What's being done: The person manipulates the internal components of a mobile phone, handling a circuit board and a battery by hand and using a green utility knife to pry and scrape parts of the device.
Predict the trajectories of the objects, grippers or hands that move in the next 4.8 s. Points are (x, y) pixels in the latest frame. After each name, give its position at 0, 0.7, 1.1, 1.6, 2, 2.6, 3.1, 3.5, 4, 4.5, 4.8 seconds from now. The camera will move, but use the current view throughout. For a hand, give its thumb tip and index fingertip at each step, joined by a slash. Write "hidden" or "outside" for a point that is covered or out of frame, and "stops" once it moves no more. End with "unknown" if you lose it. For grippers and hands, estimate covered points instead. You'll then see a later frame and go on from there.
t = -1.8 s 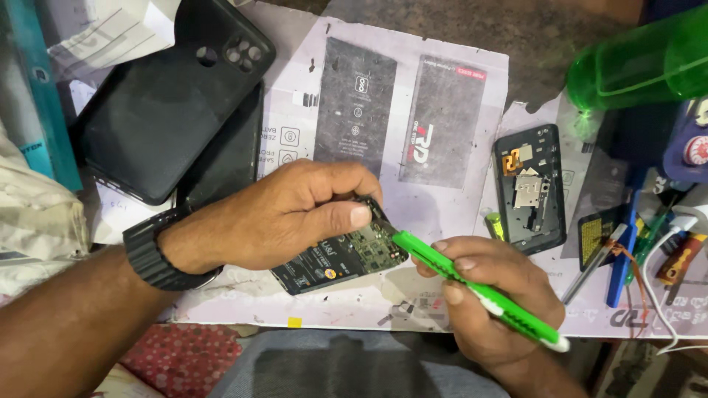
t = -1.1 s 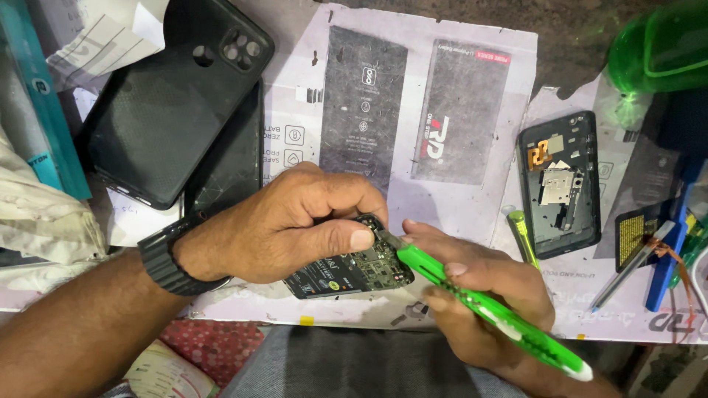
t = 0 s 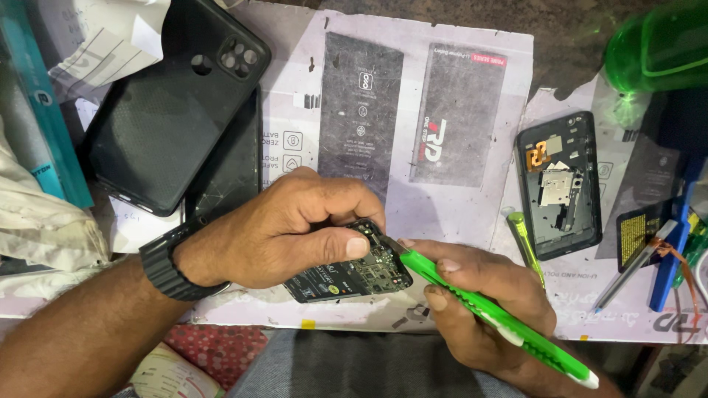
opened phone with exposed circuit board and battery: (343, 265) (340, 267) (340, 272) (338, 272) (336, 272) (335, 271) (333, 273) (325, 277) (317, 291) (336, 275) (335, 269)
green utility knife: (493, 314) (484, 308) (483, 307) (485, 295) (482, 297) (479, 302) (493, 308) (427, 322) outside stops
left hand: (363, 247)/(373, 240) (369, 244)/(370, 239) (366, 247)/(367, 241) (366, 244)/(369, 241) (365, 246)/(369, 245) (360, 246)/(365, 247) (361, 242)/(368, 236) (339, 245)/(376, 207) (336, 262)/(373, 219) (331, 268)/(359, 243) (331, 266)/(354, 253)
right hand: (435, 289)/(453, 266) (427, 276)/(448, 259) (425, 281)/(446, 262) (434, 278)/(445, 258) (432, 281)/(443, 259) (426, 285)/(442, 263) (449, 285)/(469, 262) (442, 271)/(420, 247) (372, 259)/(372, 234) (389, 245)/(386, 232) (389, 254)/(385, 244)

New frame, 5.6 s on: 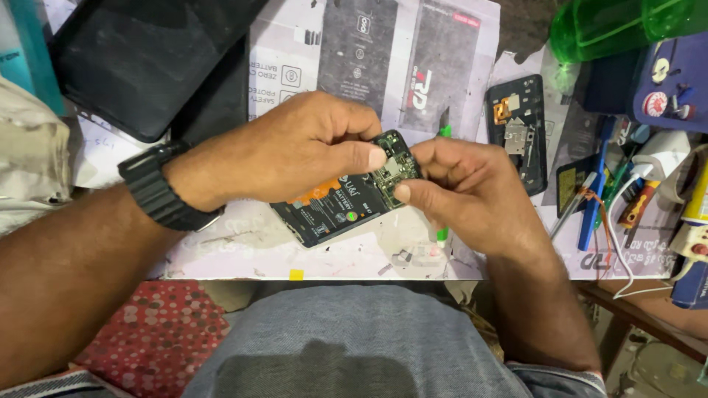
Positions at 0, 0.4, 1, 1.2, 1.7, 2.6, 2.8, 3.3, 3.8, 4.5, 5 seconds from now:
opened phone with exposed circuit board and battery: (347, 189) (358, 183) (359, 173) (357, 178) (357, 182) (372, 166) (389, 157) (400, 160) (363, 140) (373, 153) (392, 151)
green utility knife: (442, 230) (442, 230) (442, 230) (442, 230) (442, 230) (442, 230) (442, 230) (442, 230) (442, 230) (464, 329) (431, 313)
left hand: (374, 164)/(374, 170) (359, 180)/(400, 148) (346, 165)/(385, 152) (349, 166)/(382, 159) (350, 167)/(385, 156) (384, 153)/(391, 142) (397, 134)/(416, 132) (412, 153)/(421, 140) (380, 132)/(404, 108) (401, 122)/(416, 126) (415, 124)/(433, 132)
right hand: (402, 188)/(394, 176) (415, 188)/(405, 168) (437, 197)/(443, 184) (421, 214)/(428, 202) (394, 223)/(394, 195) (519, 207)/(542, 184) (502, 220)/(517, 197) (517, 210)/(534, 193) (433, 203)/(463, 155) (427, 288)/(437, 271) (396, 277)/(405, 278)

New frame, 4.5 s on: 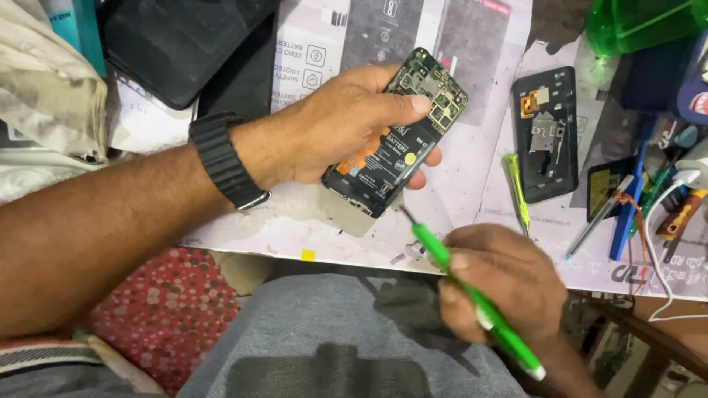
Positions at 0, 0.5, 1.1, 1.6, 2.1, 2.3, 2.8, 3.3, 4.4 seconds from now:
opened phone with exposed circuit board and battery: (396, 133) (415, 131) (416, 139) (425, 124) (422, 125) (420, 122) (421, 122) (414, 120) (411, 89)
green utility knife: (473, 295) (440, 287) (463, 280) (511, 296) (481, 212) (477, 179) (462, 150) (493, 218) (496, 280)
left hand: (425, 101)/(441, 108) (439, 104)/(458, 116) (442, 118)/(461, 121) (441, 104)/(461, 106) (439, 109)/(457, 109) (440, 114)/(454, 108) (436, 126)/(456, 106) (395, 131)/(456, 100) (392, 89)/(453, 42)
right hand: (442, 268)/(453, 250) (412, 258)/(420, 255) (428, 250)/(437, 237) (460, 265)/(480, 250) (476, 210)/(475, 181) (500, 186)/(509, 165) (449, 184)/(446, 149) (491, 204)/(520, 205) (466, 255)/(478, 235)

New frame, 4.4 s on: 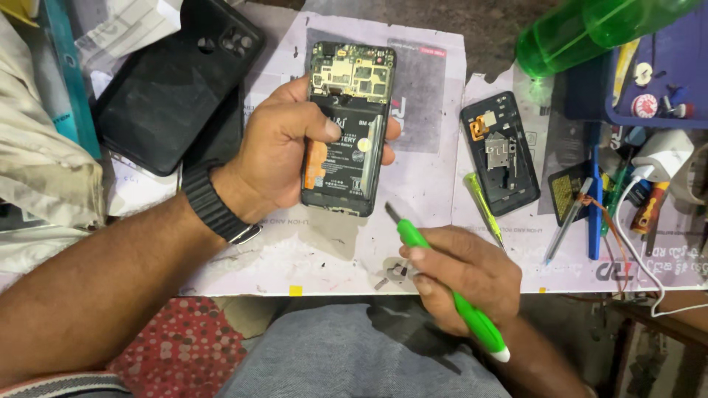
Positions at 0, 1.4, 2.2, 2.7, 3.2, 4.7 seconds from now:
opened phone with exposed circuit board and battery: (346, 128) (360, 148) (356, 145) (348, 130) (312, 128) (360, 145)
green utility knife: (449, 284) (457, 252) (459, 245) (427, 217) (418, 210) (460, 244)
left hand: (328, 131)/(375, 86) (335, 161)/(385, 122) (335, 162)/(385, 125) (340, 134)/(371, 92) (304, 112)/(349, 134) (353, 122)/(390, 122)
right hand: (424, 265)/(423, 245) (428, 227)/(440, 198) (424, 218)/(431, 190) (422, 209)/(416, 185) (415, 205)/(406, 186) (430, 210)/(441, 191)

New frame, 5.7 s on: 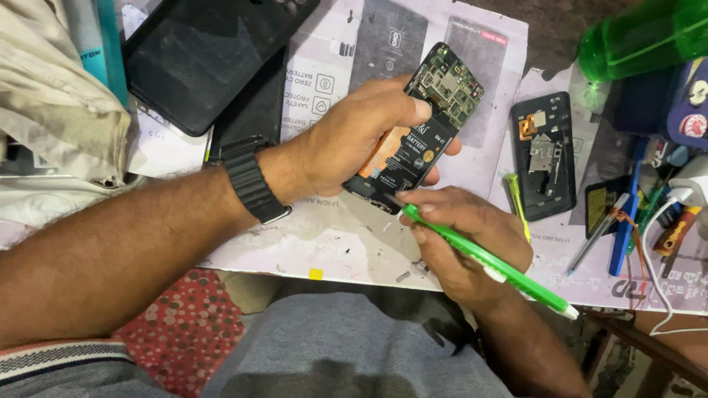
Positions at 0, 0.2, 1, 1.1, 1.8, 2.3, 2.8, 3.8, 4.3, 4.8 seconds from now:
opened phone with exposed circuit board and battery: (414, 128) (411, 127) (412, 125) (411, 124) (412, 125) (411, 122) (408, 105) (416, 114) (412, 112) (410, 118)
green utility knife: (486, 258) (482, 252) (451, 272) (443, 277) (501, 263) (490, 264) (491, 255) (483, 269) (468, 273) (448, 284)
left hand: (421, 107)/(449, 115) (419, 104)/(444, 114) (410, 114)/(447, 104) (410, 114)/(446, 103) (411, 106)/(446, 105) (408, 103)/(442, 101) (413, 78)/(448, 79) (425, 97)/(457, 87) (421, 95)/(454, 83) (411, 103)/(446, 94)
right hand: (418, 222)/(426, 210) (415, 215)/(423, 202) (396, 214)/(406, 210) (396, 217)/(398, 211) (430, 224)/(447, 217) (425, 228)/(437, 219) (431, 212)/(450, 209) (425, 217)/(437, 210) (416, 215)/(428, 209) (404, 215)/(410, 216)

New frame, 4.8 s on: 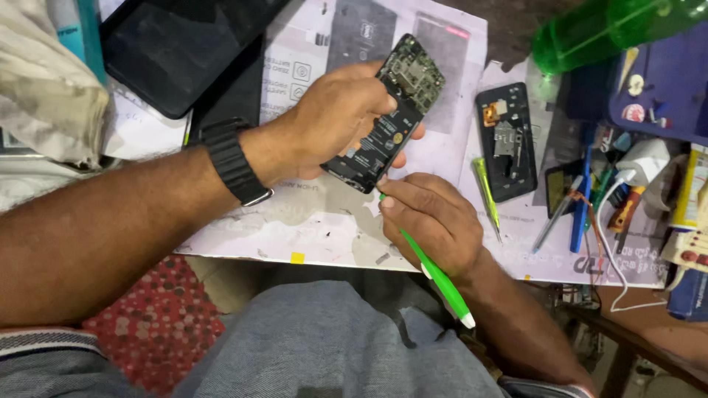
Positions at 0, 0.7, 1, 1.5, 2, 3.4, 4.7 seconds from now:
opened phone with exposed circuit board and battery: (384, 114) (383, 111) (383, 114) (380, 116) (384, 106) (366, 121) (371, 116)
green utility knife: (426, 261) (413, 271) (412, 275) (411, 280) (414, 275) (411, 196) (411, 196)
left hand: (384, 100)/(415, 93) (385, 96)/(410, 97) (392, 90)/(408, 106) (388, 104)/(405, 106) (389, 109)/(419, 109) (387, 126)/(402, 110) (391, 123)/(416, 108)
right hand: (383, 201)/(388, 199) (381, 213)/(388, 205) (381, 221)/(386, 213) (379, 218)/(381, 216) (388, 212)/(390, 209) (461, 212)/(469, 195) (501, 198)/(556, 167)

